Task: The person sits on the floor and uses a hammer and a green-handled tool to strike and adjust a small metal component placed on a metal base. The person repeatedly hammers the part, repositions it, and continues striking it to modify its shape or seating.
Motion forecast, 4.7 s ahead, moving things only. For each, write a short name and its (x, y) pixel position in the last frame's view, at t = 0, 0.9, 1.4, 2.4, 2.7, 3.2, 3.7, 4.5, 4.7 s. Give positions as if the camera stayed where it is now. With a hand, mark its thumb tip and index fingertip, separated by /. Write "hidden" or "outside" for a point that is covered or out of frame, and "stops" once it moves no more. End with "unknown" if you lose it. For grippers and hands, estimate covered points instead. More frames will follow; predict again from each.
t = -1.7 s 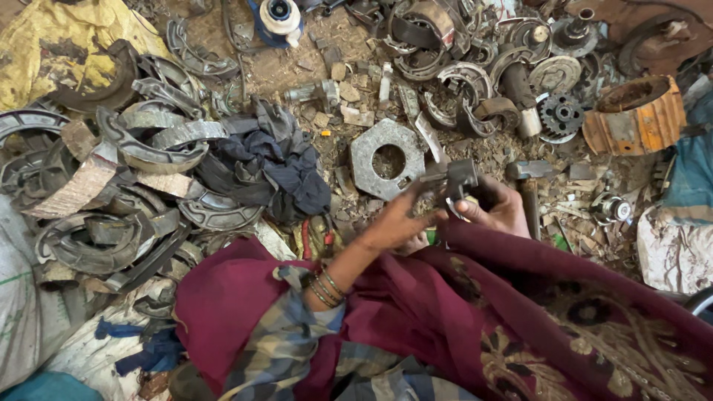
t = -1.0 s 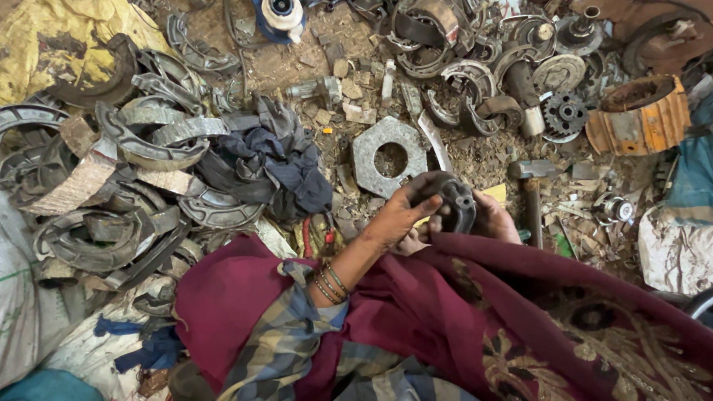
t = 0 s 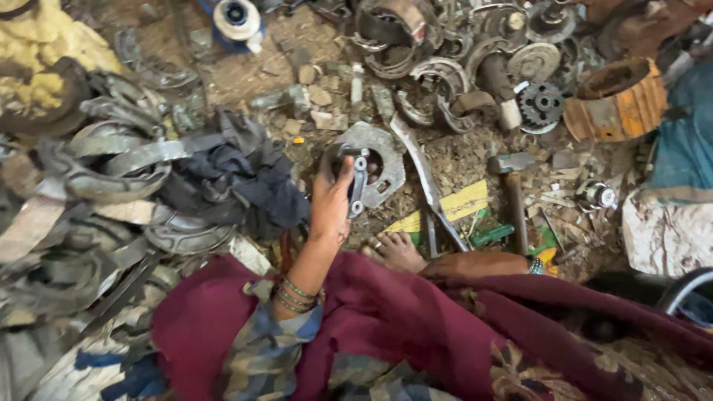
dark curved metal part with bolt: (354, 178) (364, 155) (366, 224) (407, 200) (412, 192) (443, 195) (444, 187) (470, 231) (463, 220)
green cross socket wrench: hidden hidden hidden outside outside outside outside (343, 299) (450, 196)
left hand: (349, 158)/(350, 146) (379, 155)/(361, 138) (387, 243)/(349, 219) outside outside outside outside (293, 337)/(291, 321) (401, 211)/(392, 201)
right hand: (356, 259)/(345, 238) (383, 246)/(367, 229) (420, 246)/(395, 199) (401, 215)/(385, 205) (401, 206)/(386, 191) (434, 215)/(422, 194) (436, 205)/(428, 197) (469, 252)/(451, 233) (459, 239)/(445, 218)

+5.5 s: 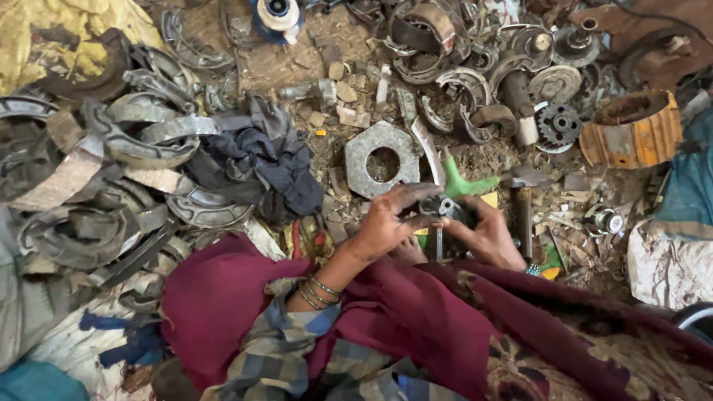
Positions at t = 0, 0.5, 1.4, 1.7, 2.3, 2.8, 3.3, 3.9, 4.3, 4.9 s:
dark curved metal part with bolt: (439, 212) (375, 189) (384, 195) (366, 191) (383, 195) (382, 195) (374, 194) (376, 195) (375, 200) (381, 189)
green cross socket wrench: (459, 185) (506, 171) (482, 174) (487, 179) (482, 181) (479, 188) (485, 190) (488, 192) (483, 191) (487, 206)
left hand: (441, 225)/(441, 190) (382, 167)/(386, 162) (392, 179)/(387, 171) (360, 164)/(368, 163) (381, 169)/(387, 178) (382, 170)/(386, 175) (376, 167)/(375, 173) (379, 168)/(379, 175) (381, 172)/(381, 184) (393, 175)/(400, 172)
right hand: (444, 223)/(447, 206) (499, 182)/(525, 148) (477, 186)/(496, 157) (465, 195)/(501, 155) (506, 177)/(467, 178) (506, 179)/(460, 183) (510, 181)/(464, 186) (512, 182)/(463, 186) (471, 196)/(460, 213) (456, 211)/(457, 195)

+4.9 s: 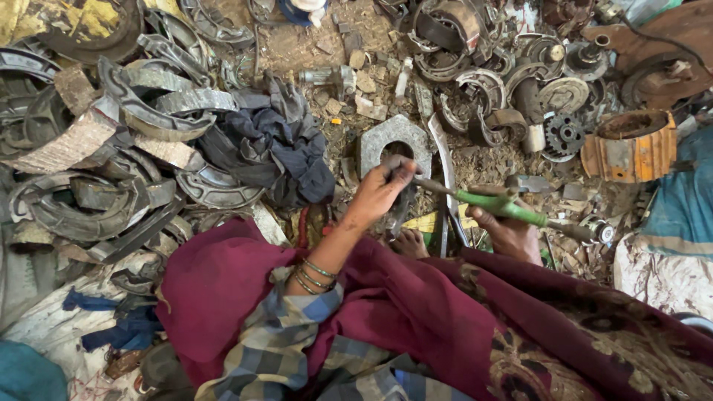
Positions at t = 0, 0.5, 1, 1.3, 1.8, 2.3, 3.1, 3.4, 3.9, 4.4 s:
dark curved metal part with bolt: (399, 184) (365, 165) (369, 157) (376, 150) (388, 154) (395, 159) (395, 156) (400, 158) (414, 184) (419, 188)
green cross socket wrench: (504, 207) (531, 196) (482, 216) (476, 217) (482, 211) (485, 215) (492, 190) (498, 184) (536, 190) (526, 192)
left hand: (413, 171)/(418, 168) (364, 137)/(377, 148) (374, 161)/(403, 163) (381, 158)/(410, 164) (398, 165)/(407, 171) (408, 167)/(406, 155) (405, 165)/(408, 160) (412, 172)/(414, 169) (430, 189)/(425, 182) (434, 195)/(430, 189)
right hand: (473, 211)/(473, 195) (505, 197)/(502, 181) (462, 222)/(460, 199) (457, 223)/(452, 200) (463, 216)/(461, 192) (461, 219)/(462, 194) (473, 203)/(486, 175) (483, 194)/(505, 171) (527, 187)/(540, 175) (514, 194)/(535, 178)

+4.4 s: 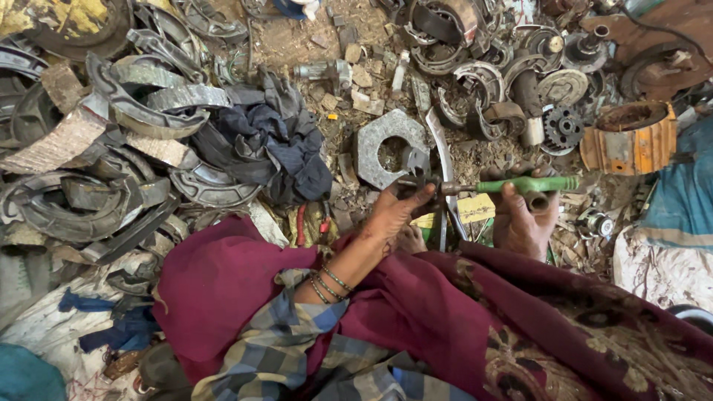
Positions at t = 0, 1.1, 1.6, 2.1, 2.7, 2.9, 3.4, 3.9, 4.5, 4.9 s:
dark curved metal part with bolt: (417, 183) (393, 165) (406, 175) (410, 188) (409, 182) (400, 181) (385, 174) (428, 160) (390, 193) (369, 193)
green cross socket wrench: (524, 186) (490, 183) (495, 190) (501, 199) (482, 199) (484, 193) (483, 193) (487, 198) (466, 202) (465, 197)
left hand: (432, 190)/(427, 184) (405, 172)/(404, 160) (413, 186)/(416, 162) (421, 195)/(424, 173) (420, 193)/(417, 178) (406, 180)/(409, 171) (397, 176)/(395, 168) (412, 181)/(403, 171) (424, 183)/(403, 190) (390, 166)/(387, 172)
right hand: (511, 188)/(533, 172) (486, 200)/(495, 160) (480, 184)/(465, 175) (504, 187)/(493, 190) (486, 192)/(464, 192) (473, 190)/(457, 189) (466, 197)/(458, 193) (490, 184)/(481, 190) (458, 200)/(440, 204) (441, 195)/(431, 198)

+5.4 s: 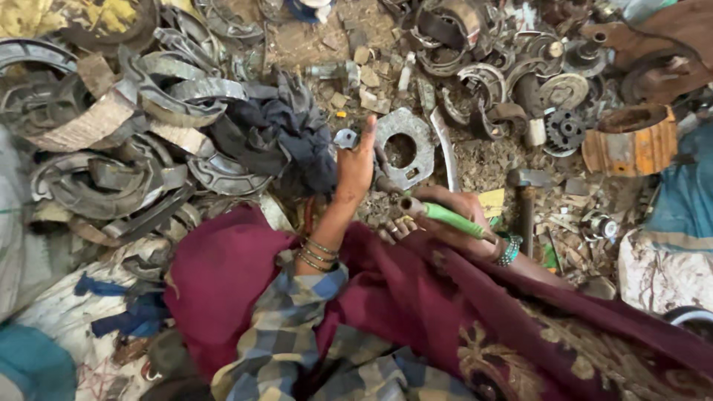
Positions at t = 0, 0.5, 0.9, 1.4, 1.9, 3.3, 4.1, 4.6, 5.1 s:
dark curved metal part with bolt: (354, 147) (351, 153) (350, 161) (363, 176) (354, 168) (389, 184) (468, 77) (400, 107) (409, 97)
green cross socket wrench: (448, 217) (445, 184) (448, 166) (459, 175) (456, 176) (469, 173) (550, 117) (491, 132) (480, 136)
left hand: (370, 120)/(365, 132) (362, 120)/(356, 100) (349, 129)/(364, 145) (373, 150)/(377, 157) (355, 134)/(370, 153) (412, 172)/(402, 153) (325, 101)/(303, 73) (347, 108)/(333, 88) (338, 104)/(326, 89)
right hand: (415, 222)/(414, 196) (427, 193)/(465, 164) (479, 159)/(452, 138) (443, 165)/(429, 169) (441, 166)/(428, 170) (459, 169)/(440, 183) (536, 116)/(503, 120) (463, 133)/(459, 130) (451, 123)/(457, 111)

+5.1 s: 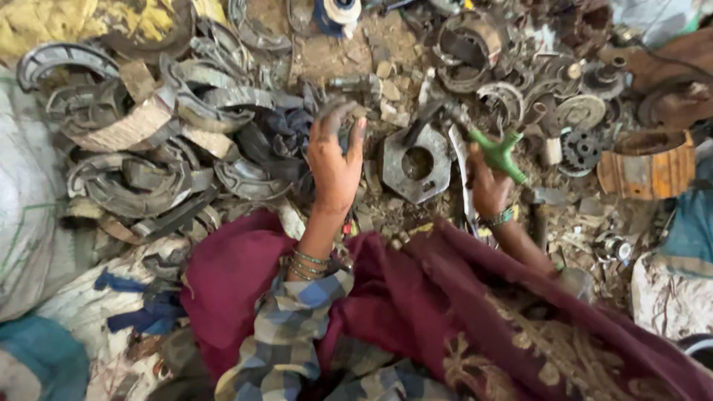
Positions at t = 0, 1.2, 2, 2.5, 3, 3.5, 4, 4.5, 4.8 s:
dark curved metal part with bolt: (429, 115) (386, 48) (420, 49) (438, 137) (424, 138) (427, 144) (420, 165) (403, 176) (408, 173)
green cross socket wrench: (498, 155) (515, 198) (520, 220) (552, 205) (517, 197) (514, 200) (508, 208) (467, 232) (471, 244)
left hand: (363, 120)/(352, 105) (373, 127)/(365, 114) (410, 46)/(399, 46) (423, 141)/(431, 137) (420, 151)/(421, 140) (429, 158)/(427, 143) (445, 158)/(429, 169) (418, 144)/(411, 171) (423, 151)/(416, 161)
right hand: (470, 141)/(476, 130) (494, 192)/(494, 205) (395, 252)/(384, 233) (530, 198)/(524, 188) (489, 197)/(486, 194) (483, 200)/(480, 197) (477, 210)/(470, 208) (444, 239)/(444, 217) (459, 253)/(453, 225)

